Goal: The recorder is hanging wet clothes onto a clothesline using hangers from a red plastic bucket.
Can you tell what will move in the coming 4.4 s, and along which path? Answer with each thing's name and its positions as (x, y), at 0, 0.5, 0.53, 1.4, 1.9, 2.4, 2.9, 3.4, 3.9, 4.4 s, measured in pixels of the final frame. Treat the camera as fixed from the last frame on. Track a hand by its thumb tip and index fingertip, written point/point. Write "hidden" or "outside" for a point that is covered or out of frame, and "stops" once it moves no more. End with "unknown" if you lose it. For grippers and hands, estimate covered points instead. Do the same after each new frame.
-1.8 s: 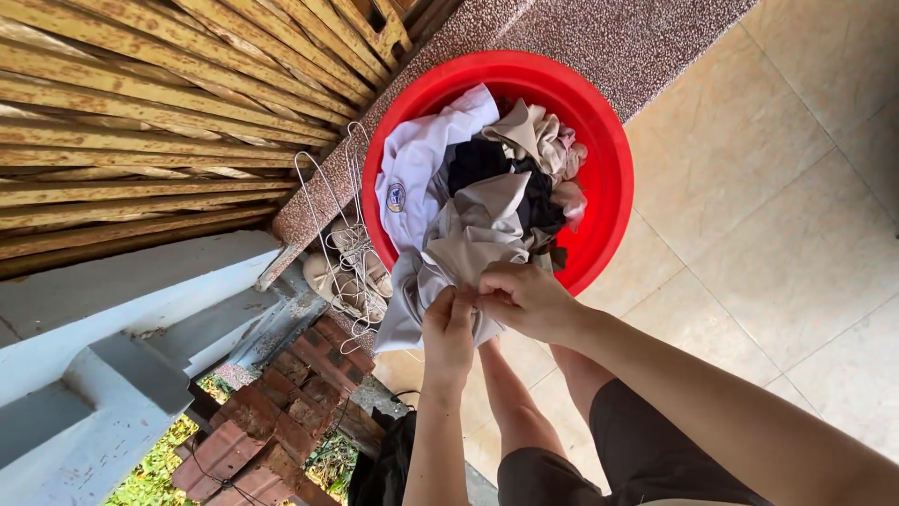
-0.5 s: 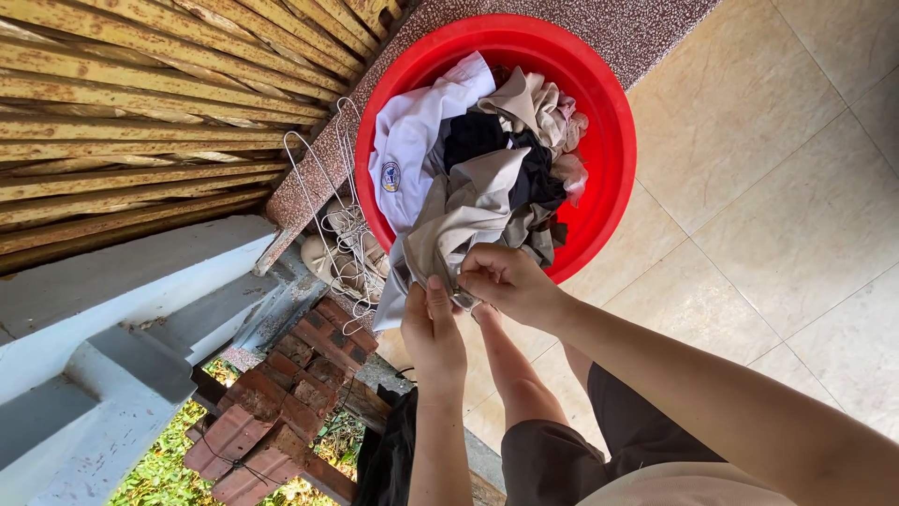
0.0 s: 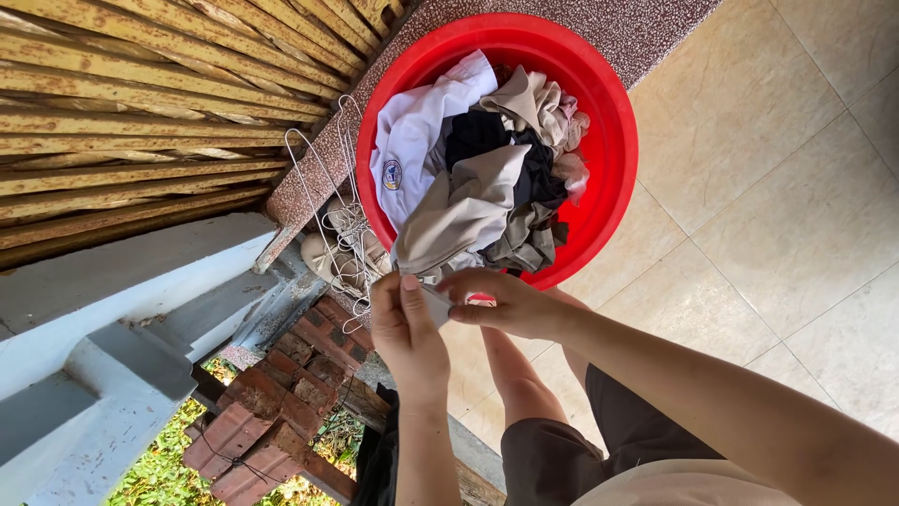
light grey zip jacket: (452, 225) (420, 259) (422, 255) (475, 213) (441, 235) (438, 220) (425, 258) (368, 302) (287, 426) outside
left hand: (405, 284)/(414, 277) (307, 293)/(319, 286) (317, 290)/(329, 281) (439, 274)/(446, 285) (342, 259)/(354, 270) (449, 291)/(442, 262) (377, 318)/(378, 304) (290, 411)/(282, 395) outside outside
right hand: (455, 307)/(446, 287) (497, 235)/(490, 234) (497, 229)/(491, 227) (453, 291)/(463, 291) (514, 256)/(516, 255) (479, 269)/(485, 271) (523, 220)/(527, 224) (424, 283)/(418, 296) (246, 308)/(251, 314) unknown

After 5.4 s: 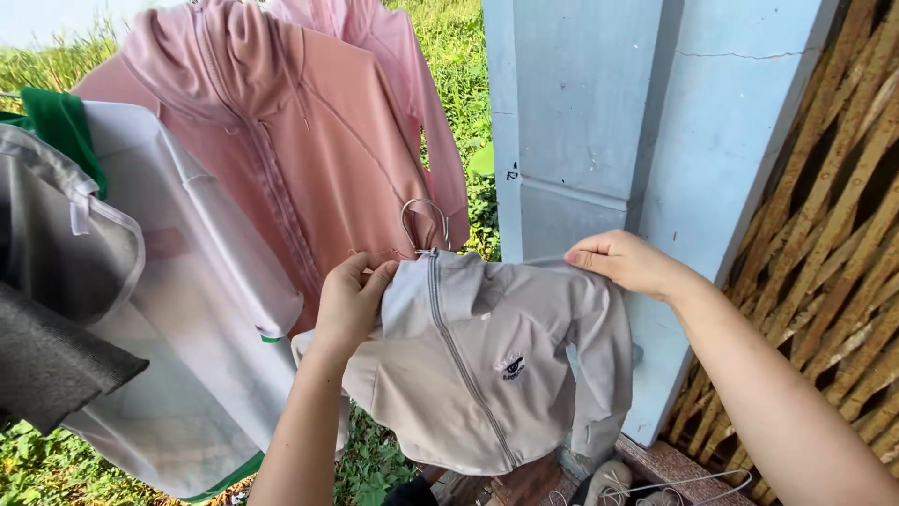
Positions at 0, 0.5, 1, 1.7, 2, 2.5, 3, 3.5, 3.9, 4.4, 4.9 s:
light grey zip jacket: (471, 358) (432, 287) (286, 148) (399, 220) stops
silver wire hanger: (426, 232) (359, 111) outside hidden hidden hidden hidden hidden hidden hidden hidden
white shirt with badge: outside outside outside outside outside outside outside outside outside outside (752, 504)
small white wire hanger: hidden hidden hidden hidden hidden hidden hidden outside (645, 502) outside outside
large white wire hanger: (715, 443) (715, 443) (715, 443) (715, 443) (715, 443) (715, 443) (673, 429) (671, 417) (651, 433) (683, 419) (683, 419)
thin white wire hanger: hidden hidden hidden hidden hidden (593, 486) (629, 491) (626, 476) (611, 499) (552, 503) (552, 503)
left hand: (394, 264)/(394, 271) (269, 162)/(253, 163) (195, 181)/(150, 181) (407, 243)/(371, 213) (533, 376)/(514, 340) outside (627, 461)/(629, 462) (653, 461)/(662, 463) (587, 480)/(584, 476) outside outside
right hand: (567, 259)/(564, 264) (525, 169)/(512, 174) (331, 27)/(324, 23) (408, 192)/(402, 177) (614, 363)/(608, 360) outside outside (635, 476)/(656, 468) (658, 469)/(652, 474) outside outside

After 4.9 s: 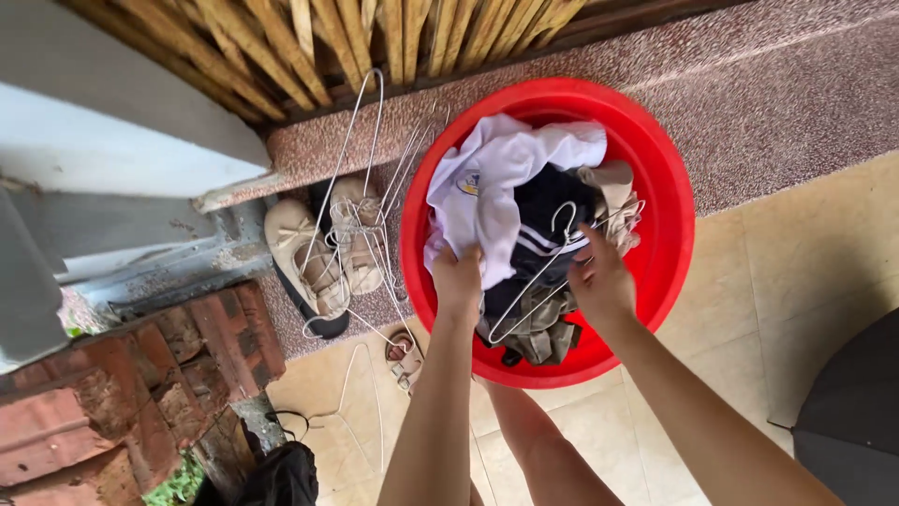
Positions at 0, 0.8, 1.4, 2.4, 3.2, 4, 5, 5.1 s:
white shirt with badge: (485, 190) (774, 332) hidden outside hidden hidden hidden hidden
small white wire hanger: (559, 260) outside stops
right hand: (572, 266)/(587, 225) outside unknown

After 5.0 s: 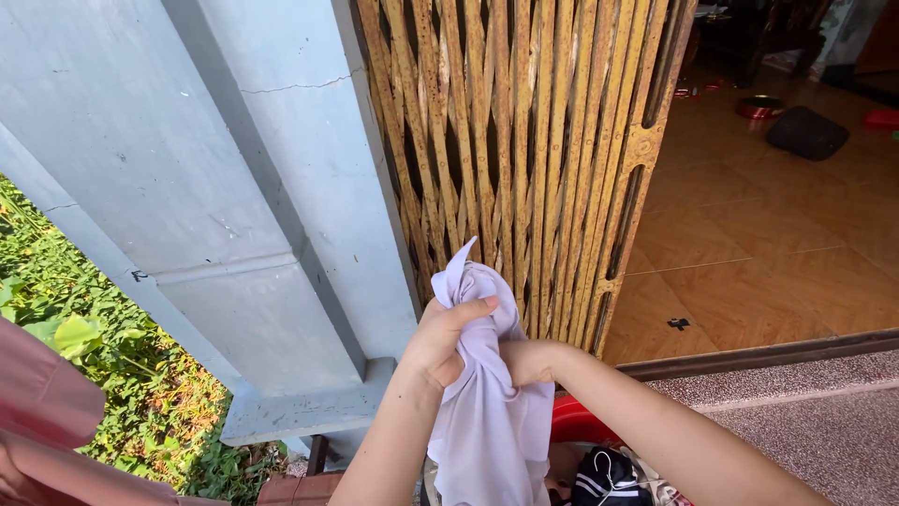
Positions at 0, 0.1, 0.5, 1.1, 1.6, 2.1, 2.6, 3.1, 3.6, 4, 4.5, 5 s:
white shirt with badge: (485, 387) (482, 382) (480, 372) (500, 383) (486, 398) (475, 394) (491, 378) (502, 398) (486, 413) (464, 410) (470, 402) (476, 391)
left hand: (492, 303)/(486, 283) (493, 297)/(489, 279) (423, 313)/(424, 316) (484, 316)/(479, 295) (446, 305)/(445, 289) (415, 336)/(407, 325) (458, 342)/(452, 334) (511, 330)/(495, 344) (457, 306)/(471, 309) (458, 308)/(471, 314) (457, 329)/(444, 345) (474, 323)/(478, 315)
right hand: (479, 395)/(459, 377) (476, 396)/(462, 359) (518, 245)/(519, 249) (522, 236)/(524, 226) (492, 343)/(485, 329) (508, 289)/(511, 283) (516, 244)/(527, 253) (513, 249)/(523, 261) (498, 343)/(480, 321) (487, 330)/(475, 334) (495, 300)/(503, 296) (493, 263)/(497, 269)

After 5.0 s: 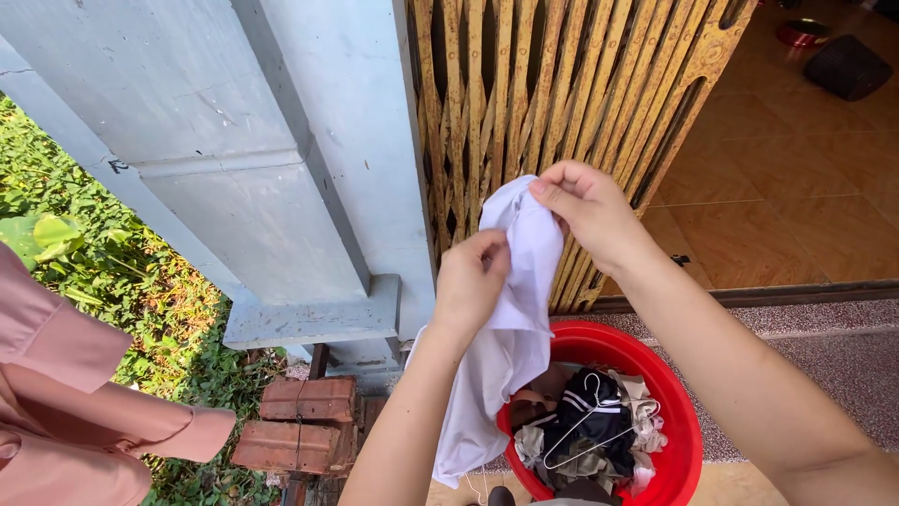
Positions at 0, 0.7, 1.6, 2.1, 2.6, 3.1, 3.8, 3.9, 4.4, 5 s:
white shirt with badge: (503, 323) (514, 346) (483, 347) (504, 280) (513, 352) (543, 329) (524, 346) (520, 351) (537, 339) (531, 351)
left hand: (505, 252)/(509, 244) (519, 257)/(515, 264) (401, 242)/(400, 236) (464, 317)/(461, 310) (500, 266)/(479, 245) (520, 325)/(496, 311) (520, 239)/(531, 240) (492, 246)/(497, 249) (519, 257)/(494, 275) (477, 233)/(498, 236)
right hand: (536, 187)/(538, 193) (518, 245)/(494, 221) (510, 253)/(515, 149) (500, 164)/(492, 118) (504, 268)/(487, 256) (514, 212)/(491, 191) (495, 314)/(477, 294) (507, 309)/(485, 281) (534, 197)/(522, 202) (557, 248)/(536, 252)

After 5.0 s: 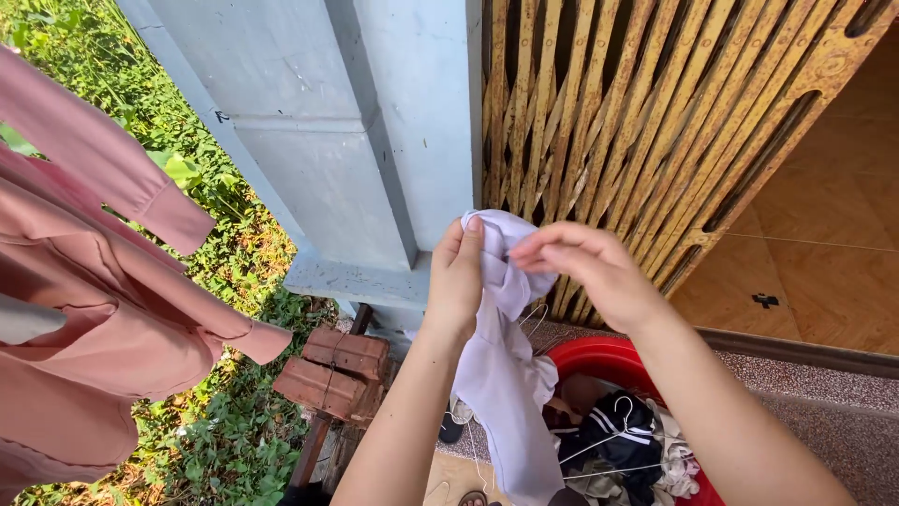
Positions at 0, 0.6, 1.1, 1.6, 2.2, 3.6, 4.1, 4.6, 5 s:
white shirt with badge: (503, 344) (489, 340) (523, 339) (493, 330) (496, 362) (516, 348) (541, 338) (564, 331) (627, 344)
left hand: (474, 219)/(495, 227) (459, 238)/(456, 257) (529, 281)/(522, 290) (450, 255)/(469, 249) (510, 272)/(516, 280) (528, 287)/(520, 273) (513, 310)/(518, 278) (577, 332)/(579, 299) (612, 386)/(587, 319)
right hand: (548, 248)/(525, 247) (521, 260)/(530, 271) (526, 228)/(532, 246) (523, 243)/(508, 253) (518, 306)/(492, 292) (532, 295)/(531, 295) (575, 273)/(572, 272) (587, 345)/(600, 338) (704, 296)/(683, 302)

